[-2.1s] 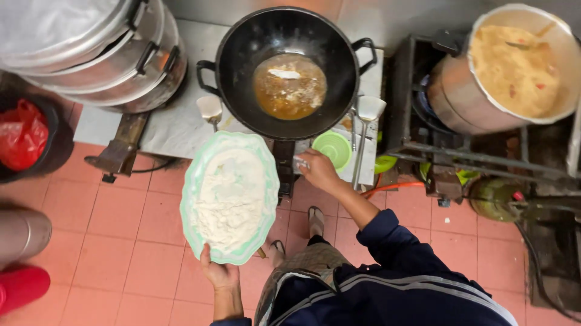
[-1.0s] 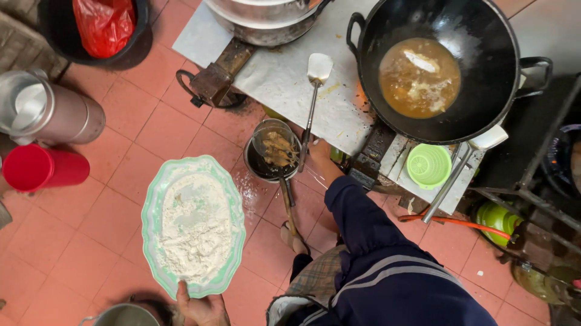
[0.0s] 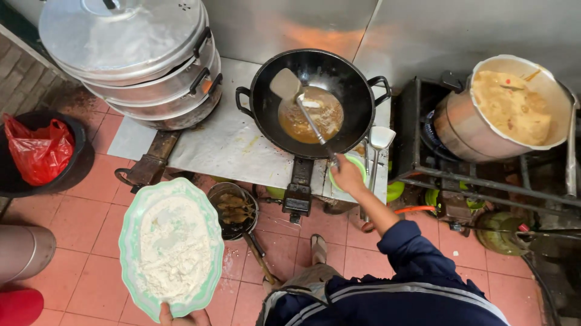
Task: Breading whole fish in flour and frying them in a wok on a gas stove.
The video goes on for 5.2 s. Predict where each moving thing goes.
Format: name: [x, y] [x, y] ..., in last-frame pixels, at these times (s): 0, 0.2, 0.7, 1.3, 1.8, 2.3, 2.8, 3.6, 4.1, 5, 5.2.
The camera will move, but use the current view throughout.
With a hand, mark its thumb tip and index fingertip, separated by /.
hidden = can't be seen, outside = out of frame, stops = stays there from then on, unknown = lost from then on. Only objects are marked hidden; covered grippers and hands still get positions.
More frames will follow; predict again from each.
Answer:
green-rimmed oval plate of flour: [171, 248] [181, 231] [184, 226] [187, 232] [185, 242] [207, 245] [290, 193] [371, 211] [433, 270] outside outside
metal spatula with dark handle: [307, 116] [332, 110] [328, 115] [342, 121] [262, 168] [282, 173] [267, 150] [267, 150] [267, 150] hidden hidden
left hand: [164, 320]/[164, 298] [171, 283]/[172, 264] [174, 277]/[172, 260] [175, 284]/[173, 267] [174, 295]/[173, 277] [185, 297]/[191, 280] [248, 223]/[258, 214] [322, 210]/[330, 207] [376, 243]/[382, 241] outside outside
right hand: [335, 168]/[338, 154] [361, 147]/[361, 135] [357, 147]/[358, 137] [358, 149]/[359, 138] [305, 203]/[302, 206] [321, 198]/[318, 190] [346, 187]/[345, 175] [391, 223]/[394, 216] [433, 282]/[438, 271] outside outside

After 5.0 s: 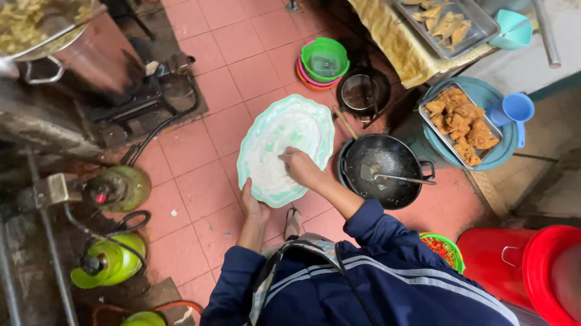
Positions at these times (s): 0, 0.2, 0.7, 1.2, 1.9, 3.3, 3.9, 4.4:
green-rimmed oval plate of flour: [286, 150] [301, 111] [299, 33] outside outside outside stops
left hand: [248, 180]/[255, 170] [261, 131]/[268, 126] [260, 36]/[269, 38] outside outside outside outside outside
right hand: [290, 165]/[283, 160] [304, 109]/[299, 102] [298, 28]/[293, 21] outside outside outside outside outside

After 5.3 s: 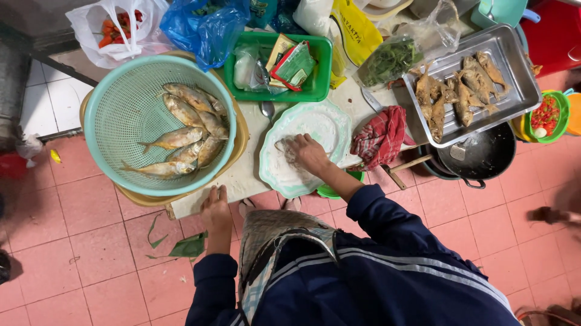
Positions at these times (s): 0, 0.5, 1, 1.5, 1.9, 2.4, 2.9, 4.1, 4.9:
small whole fish: [292, 147] [299, 140] [300, 139] [307, 140] [306, 139] [309, 132] [309, 133] [307, 133] [309, 141]
right hand: [296, 158]/[288, 141] [298, 153]/[294, 144] [298, 145]/[290, 137] [293, 163]/[285, 156] [308, 150]/[306, 134] [294, 152]/[291, 146] [320, 144]/[314, 131] [316, 140]/[311, 130] [310, 148]/[302, 134]

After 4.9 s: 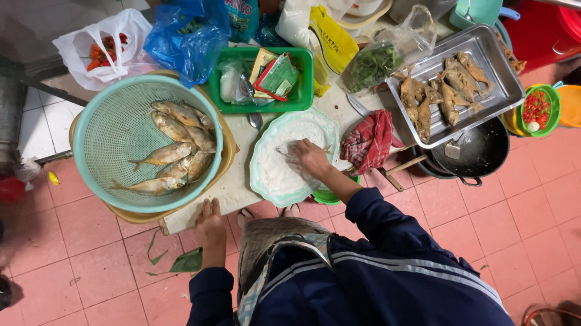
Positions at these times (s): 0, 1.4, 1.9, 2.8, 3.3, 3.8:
small whole fish: [298, 150] [312, 135] stops
small whole fish: [176, 112] [176, 112] [171, 114] [217, 116] [295, 151] [304, 154]
left hand: [213, 214]/[214, 198] [226, 218]/[219, 200] [217, 208]/[217, 201] [215, 210]/[214, 198] [225, 214]/[218, 199] [267, 196]/[267, 192]
right hand: [299, 157]/[291, 144] [299, 160]/[294, 153] [191, 117]/[189, 112] [228, 126]/[231, 114] [303, 156]/[305, 143] [284, 191]/[282, 170]

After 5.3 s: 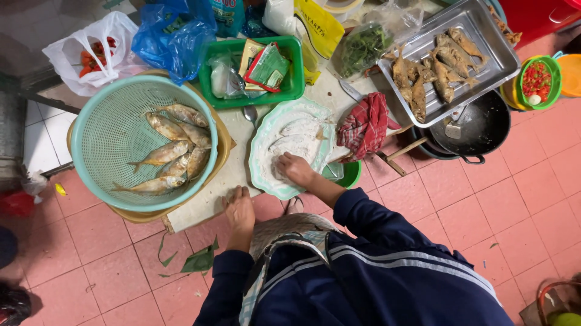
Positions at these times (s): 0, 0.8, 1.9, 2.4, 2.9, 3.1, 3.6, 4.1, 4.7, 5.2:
small whole fish: [292, 143] [287, 142] [294, 138] [294, 140] [291, 147] [290, 140] [293, 137] [282, 138] [265, 139] [265, 139]
small whole fish: [164, 154] [164, 154] [164, 154] [164, 154] [164, 154] [164, 154] [164, 154] [164, 154] [162, 155] [141, 149]
left hand: [248, 199]/[244, 189] [244, 197]/[243, 188] [246, 195]/[244, 187] [245, 195]/[243, 186] [245, 194]/[244, 186] [246, 196]/[243, 187] [245, 196]/[245, 186] [221, 206]/[221, 194] [210, 212]/[206, 199] [214, 213]/[214, 199]
right hand: [284, 166]/[279, 160] [294, 142]/[287, 139] [309, 155]/[301, 145] [294, 153]/[287, 143] [302, 155]/[288, 143] [299, 144]/[293, 139] [302, 144]/[303, 137] [177, 139]/[163, 136] [162, 158]/[162, 149] [151, 151]/[150, 146]

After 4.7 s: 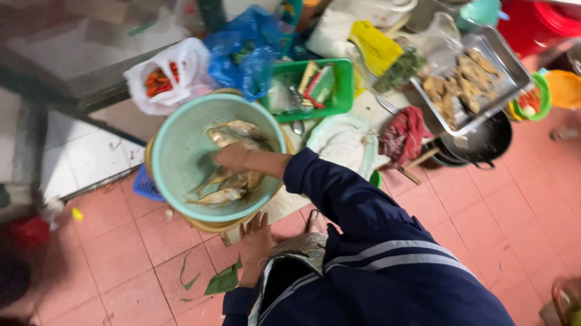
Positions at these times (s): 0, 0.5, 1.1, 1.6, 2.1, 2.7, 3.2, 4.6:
small whole fish: [221, 172] [208, 165] [225, 156] [222, 168] stops
small whole fish: [220, 196] [220, 196] [220, 196] [220, 196] [229, 193] [233, 192] [288, 147] [345, 167]
left hand: [269, 226]/[265, 213] [273, 227]/[273, 213] [274, 227]/[273, 214] [273, 226]/[273, 215] [273, 227]/[272, 216] [272, 227]/[272, 216] [273, 230]/[274, 218] [310, 228]/[306, 214]
right hand: [225, 174]/[224, 165] [219, 166]/[218, 162] [231, 158]/[230, 153] [228, 156]/[220, 149] [228, 193]/[225, 189] [235, 197]/[228, 191] [286, 147]/[285, 135] [324, 192]/[320, 186]

